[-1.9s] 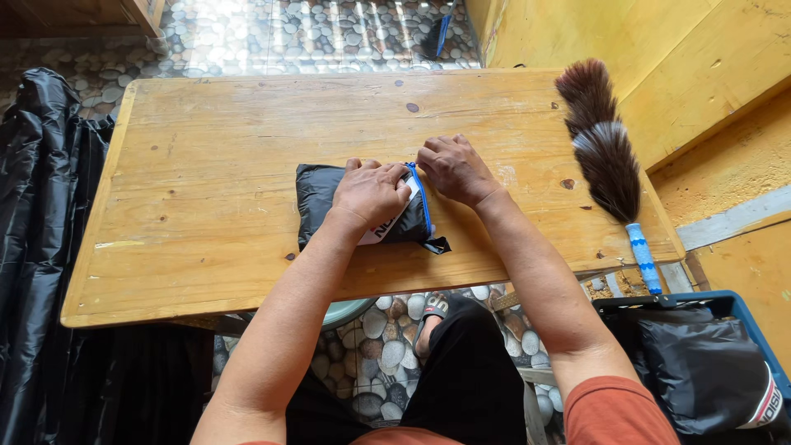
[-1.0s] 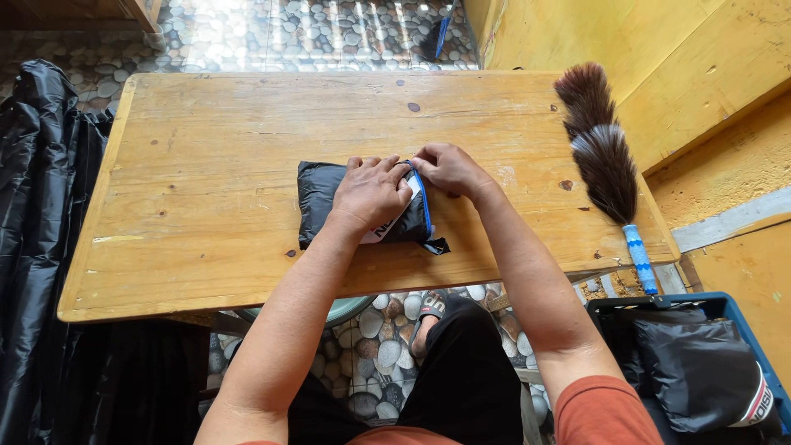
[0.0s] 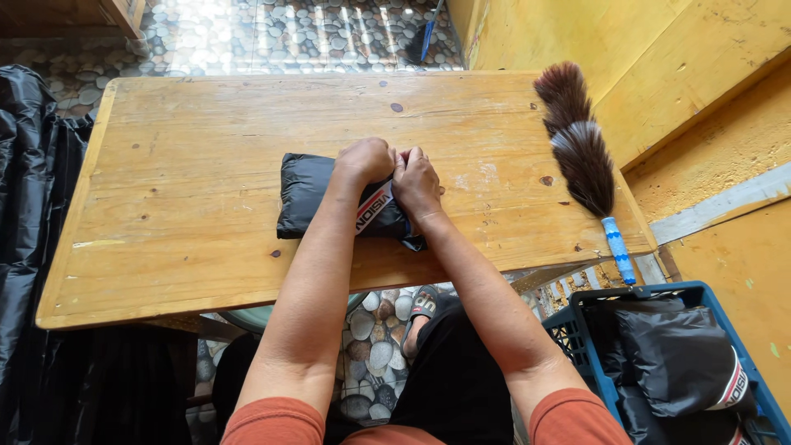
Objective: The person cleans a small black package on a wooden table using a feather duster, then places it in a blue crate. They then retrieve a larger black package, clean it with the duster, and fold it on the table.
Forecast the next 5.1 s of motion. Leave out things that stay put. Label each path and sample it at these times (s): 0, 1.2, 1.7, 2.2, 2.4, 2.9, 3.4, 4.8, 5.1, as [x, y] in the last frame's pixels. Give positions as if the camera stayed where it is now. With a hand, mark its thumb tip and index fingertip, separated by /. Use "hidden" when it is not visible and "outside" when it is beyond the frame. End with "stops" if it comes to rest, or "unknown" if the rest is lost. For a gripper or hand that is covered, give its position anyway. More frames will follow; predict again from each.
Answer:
small black zippered VISION pouch: [346, 198] [345, 198] [344, 199] [343, 199] [340, 198] [340, 193] [339, 194] [339, 183] [334, 182]
left hand: [395, 148]/[387, 156] [392, 149]/[381, 163] [392, 148]/[385, 160] [390, 146]/[384, 159] [392, 146]/[384, 159] [389, 140]/[383, 153] [387, 138]/[382, 153] [404, 160]/[388, 153] [394, 194]/[389, 165]
right hand: [399, 155]/[403, 159] [410, 173]/[413, 175] [408, 176]/[403, 170] [407, 184]/[412, 189] [409, 190]/[412, 193] [414, 203]/[411, 194] [406, 223]/[401, 218] [405, 213]/[397, 195] [401, 205]/[398, 199]

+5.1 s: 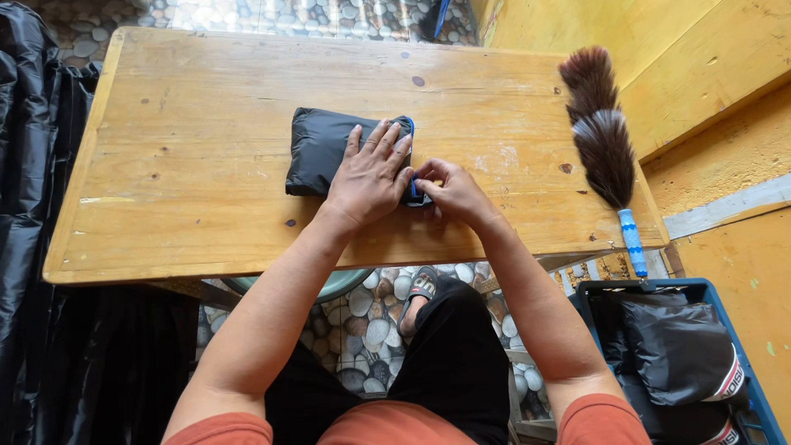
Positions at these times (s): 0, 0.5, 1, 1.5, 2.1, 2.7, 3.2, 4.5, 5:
brown feather duster with blue handle: [606, 158] [606, 158] [606, 158] [606, 158] [606, 158] [607, 164] [523, 173] [366, 239] [449, 224]
left hand: [414, 172]/[409, 142] [413, 176]/[411, 143] [412, 170]/[406, 137] [380, 147]/[368, 118] [334, 158]/[307, 124] [335, 162]/[305, 125] [336, 163]/[308, 125] [320, 162]/[295, 135] [330, 136]/[294, 135]
right hand: [417, 185]/[414, 178] [426, 177]/[427, 181] [428, 203]/[424, 194] [394, 187]/[400, 158] [361, 187]/[364, 146] [584, 174]/[624, 154] [519, 204]/[521, 166] [404, 264]/[383, 228] [453, 244]/[446, 211]

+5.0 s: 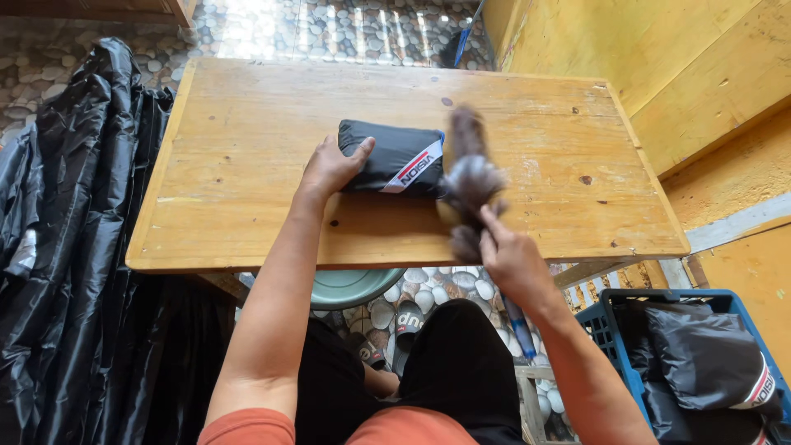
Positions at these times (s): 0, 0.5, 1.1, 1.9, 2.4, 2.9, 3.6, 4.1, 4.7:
small black zippered VISION pouch: [391, 158] [406, 135] [411, 154] [421, 156] [418, 155] [422, 153] [424, 152] [415, 157] [420, 163]
brown feather duster with blue handle: [481, 216] [485, 212] [477, 204] [430, 217] [441, 209] [519, 195] [568, 176] stops
left hand: [372, 144]/[338, 144] [377, 145]/[356, 114] [399, 177]/[387, 147] [394, 185]/[375, 149] [399, 182]/[376, 151] [399, 181]/[377, 151] [398, 180]/[389, 150] [373, 146]/[347, 145] [409, 140]/[396, 141]
right hand: [483, 236]/[477, 207] [496, 239]/[490, 211] [487, 243]/[481, 211] [455, 250]/[441, 222] [471, 245]/[458, 213] [528, 212]/[524, 192] [518, 148]/[517, 147] [451, 138]/[455, 152] [448, 130]/[449, 157]

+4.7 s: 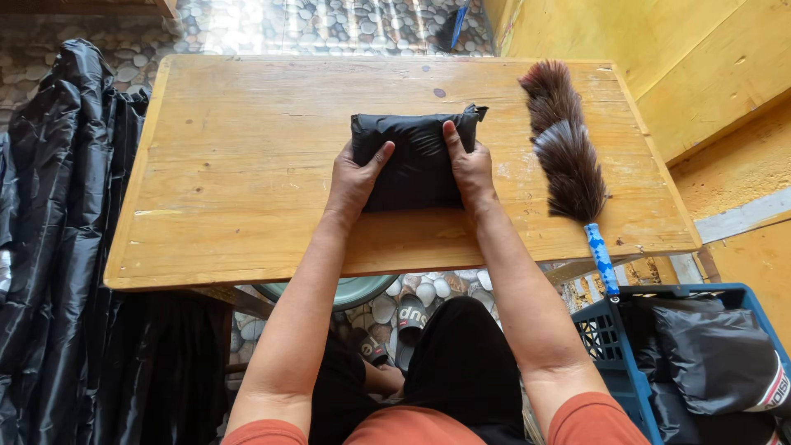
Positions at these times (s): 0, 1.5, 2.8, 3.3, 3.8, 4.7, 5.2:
small black zippered VISION pouch: [414, 161] [412, 166] [404, 171] [405, 171] [405, 173] [407, 175] [411, 177]
left hand: [400, 138]/[386, 138] [385, 131]/[378, 130] [404, 165]/[389, 134] [403, 165]/[388, 135] [403, 167]/[388, 137] [392, 164]/[370, 130] [399, 182]/[379, 138]
right hand: [443, 123]/[446, 151] [443, 132]/[445, 138] [398, 162]/[411, 130] [397, 156]/[412, 132] [397, 156]/[412, 131] [427, 158]/[424, 128] [435, 171]/[439, 135]

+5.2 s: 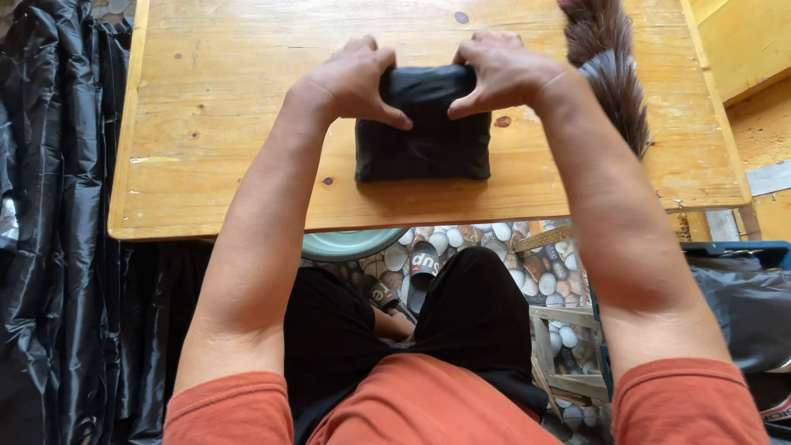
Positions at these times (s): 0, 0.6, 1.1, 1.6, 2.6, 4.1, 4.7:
brown feather duster with blue handle: [618, 105] [618, 105] [618, 105] [618, 105] [618, 105] [429, 195] [470, 185]
left hand: [409, 130]/[387, 77] [438, 167]/[411, 120] [422, 120]/[408, 79] [421, 129]/[411, 88] [420, 120]/[401, 81] [365, 89]/[361, 68] [374, 90]/[360, 68]
right hand: [450, 116]/[457, 73] [432, 173]/[449, 106] [422, 117]/[425, 80] [420, 86]/[435, 94] [434, 100]/[428, 71] [428, 191]/[413, 146] [466, 183]/[449, 142]

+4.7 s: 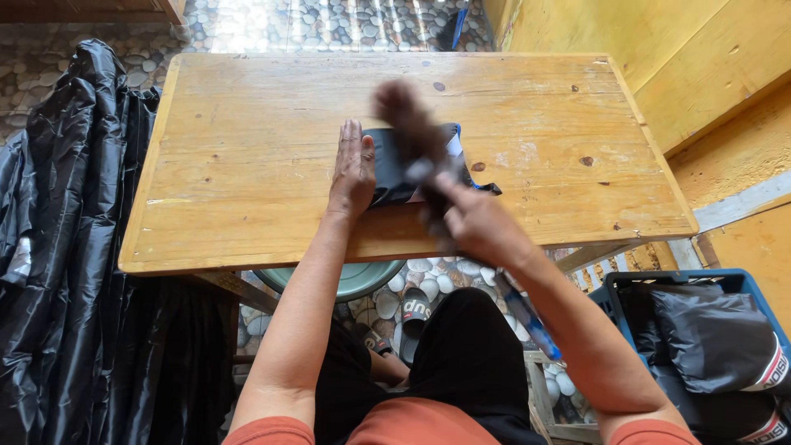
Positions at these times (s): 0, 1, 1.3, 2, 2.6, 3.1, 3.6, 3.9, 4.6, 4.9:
small black zippered VISION pouch: [413, 164] [413, 164] [413, 162] [417, 160] [421, 150] [413, 148] [396, 141] [408, 144] [415, 161] [408, 159]
brown feather duster with blue handle: [455, 213] [557, 153] [553, 161] [432, 228] [519, 179] [510, 185] [467, 190] [535, 168] [574, 140] [574, 140]
left hand: [372, 137]/[359, 121] [378, 149]/[350, 126] [380, 149]/[352, 126] [370, 160]/[353, 156] [393, 133]/[375, 117] [384, 180]/[401, 162] [388, 154]/[367, 123] [386, 159]/[376, 130] [423, 149]/[416, 124] [413, 160]/[409, 131]
right hand: [452, 211]/[436, 178] [557, 187]/[592, 172] [553, 203]/[576, 187] [470, 276]/[458, 239] [535, 232]/[521, 220] [527, 242]/[515, 230] [502, 253]/[494, 218] [542, 220]/[552, 189] [467, 161]/[464, 136] [399, 160]/[410, 131]

